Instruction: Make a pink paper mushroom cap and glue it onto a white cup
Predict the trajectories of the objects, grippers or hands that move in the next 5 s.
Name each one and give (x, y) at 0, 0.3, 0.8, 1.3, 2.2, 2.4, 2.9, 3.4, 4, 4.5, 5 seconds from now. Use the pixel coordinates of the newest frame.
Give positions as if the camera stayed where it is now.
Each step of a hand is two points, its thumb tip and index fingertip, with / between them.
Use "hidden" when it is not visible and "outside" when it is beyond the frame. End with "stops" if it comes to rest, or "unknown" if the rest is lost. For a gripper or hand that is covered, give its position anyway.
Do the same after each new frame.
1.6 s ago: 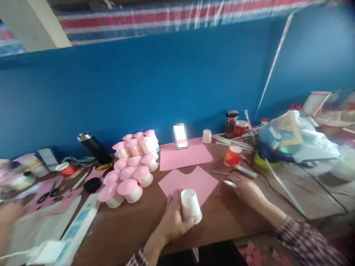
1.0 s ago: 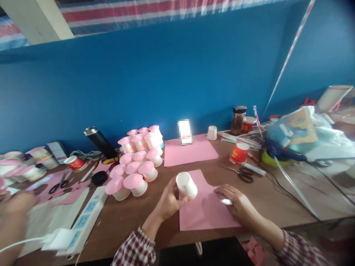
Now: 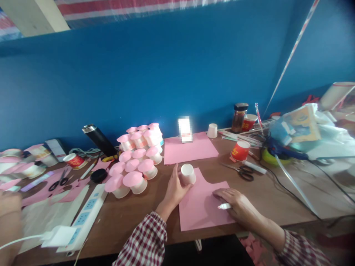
white marker pen: (225, 206) (227, 205) (227, 205) (226, 206) (223, 173) (224, 173) (225, 174) (227, 175) (227, 175) (224, 170) (207, 161)
left hand: (191, 184)/(178, 164) (180, 186)/(179, 180) (192, 180)/(180, 165) (194, 179)/(184, 166) (194, 178)/(184, 165) (194, 178)/(184, 165) (194, 177)/(184, 166) (194, 177)/(183, 166) (194, 177)/(184, 166) (193, 178)/(188, 166) (193, 182)/(189, 167)
right hand: (227, 202)/(214, 195) (229, 201)/(215, 194) (231, 203)/(215, 194) (227, 201)/(215, 194) (228, 176)/(227, 174) (225, 173)/(225, 169) (228, 175)/(231, 174) (255, 170)/(254, 168) (232, 175)/(235, 174) (232, 174)/(232, 174) (200, 169)/(207, 171)

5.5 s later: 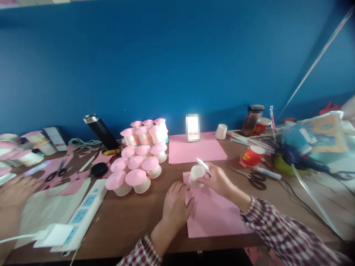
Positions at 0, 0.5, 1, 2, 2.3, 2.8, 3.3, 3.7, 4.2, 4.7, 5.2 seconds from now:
white paper cup: (197, 176) (196, 176) (195, 177) (196, 176) (196, 177) (196, 178) (196, 178) (192, 181) stops
white marker pen: (204, 166) (206, 170) (206, 171) (228, 163) (195, 148) (183, 158) (182, 164) (178, 168) (176, 171) stops
left hand: (192, 197)/(191, 190) (191, 204)/(191, 196) (190, 203)/(191, 193) (193, 194)/(202, 178) stops
right hand: (198, 178)/(202, 172) (196, 180)/(202, 171) (196, 180)/(202, 171) (223, 161)/(225, 171) (200, 149)/(201, 148) (180, 155)/(186, 159) (180, 162)/(184, 164) (177, 168)/(182, 169) (176, 173)/(182, 173) stops

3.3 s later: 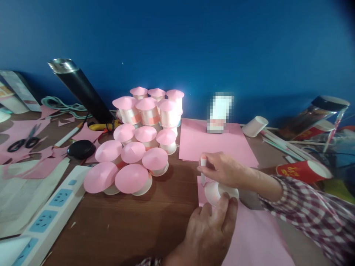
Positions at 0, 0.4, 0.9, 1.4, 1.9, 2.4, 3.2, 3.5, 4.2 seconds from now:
white paper cup: (220, 193) (215, 197) (215, 201) (214, 200) (214, 198) (219, 193) (221, 192) (222, 191) (227, 193)
white marker pen: (204, 168) (198, 174) (194, 179) (192, 178) (192, 175) (194, 167) (211, 164) (220, 164) (250, 182)
right hand: (202, 166)/(208, 169) (197, 175)/(205, 178) (195, 183)/(204, 184) (193, 183)/(202, 184) (192, 179)/(200, 180) (195, 171)/(204, 173) (209, 159)/(216, 164) (219, 160)/(223, 165) (252, 180)/(250, 183)

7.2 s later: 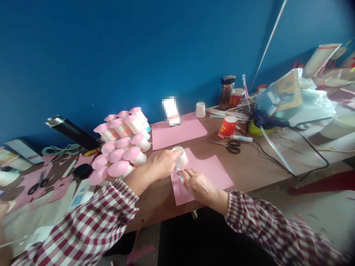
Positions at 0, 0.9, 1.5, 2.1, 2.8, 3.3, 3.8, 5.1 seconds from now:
white paper cup: (180, 157) (180, 157) (177, 152) (189, 132) (212, 123) stops
white marker pen: (181, 178) (200, 161) (210, 152) (211, 149) (226, 144) (211, 147) (224, 140) (206, 160)
left hand: (170, 160)/(180, 156) (170, 159)/(180, 156) (169, 149)/(169, 149) (186, 135)/(186, 136) (207, 124)/(209, 118) (175, 158)/(174, 151) (169, 166)/(166, 160) (204, 169)/(202, 164)
right hand: (182, 179)/(179, 177) (200, 163)/(196, 160) (211, 156)/(209, 149) (213, 163)/(212, 151) (226, 155)/(223, 148) (218, 152)/(216, 149) (232, 143)/(229, 142) (200, 166)/(198, 171)

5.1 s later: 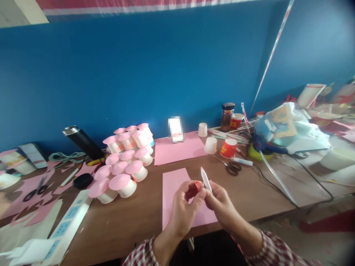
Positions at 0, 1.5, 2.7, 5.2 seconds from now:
white marker pen: (206, 181) (210, 195) (218, 210) (228, 171)
orange-red marker cap: (197, 185) (190, 194) (196, 205) (218, 163)
left hand: (204, 191)/(203, 185) (186, 191)/(190, 192) (196, 205)/(198, 206) unknown
right hand: (201, 187)/(198, 192) (215, 195)/(212, 196) (218, 210)/(214, 214) unknown

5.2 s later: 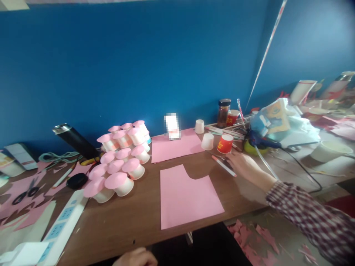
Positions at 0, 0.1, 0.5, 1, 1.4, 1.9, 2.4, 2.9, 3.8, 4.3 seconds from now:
notched pink paper sheet: (187, 197) (187, 197) (186, 199) (185, 200) (176, 211) (177, 213) (177, 192) (173, 181) (171, 178) (174, 180)
black-handled scissors: (226, 159) (226, 159) (227, 160) (228, 169) (205, 159) (200, 157) (196, 156) (193, 156) (186, 168) (187, 165)

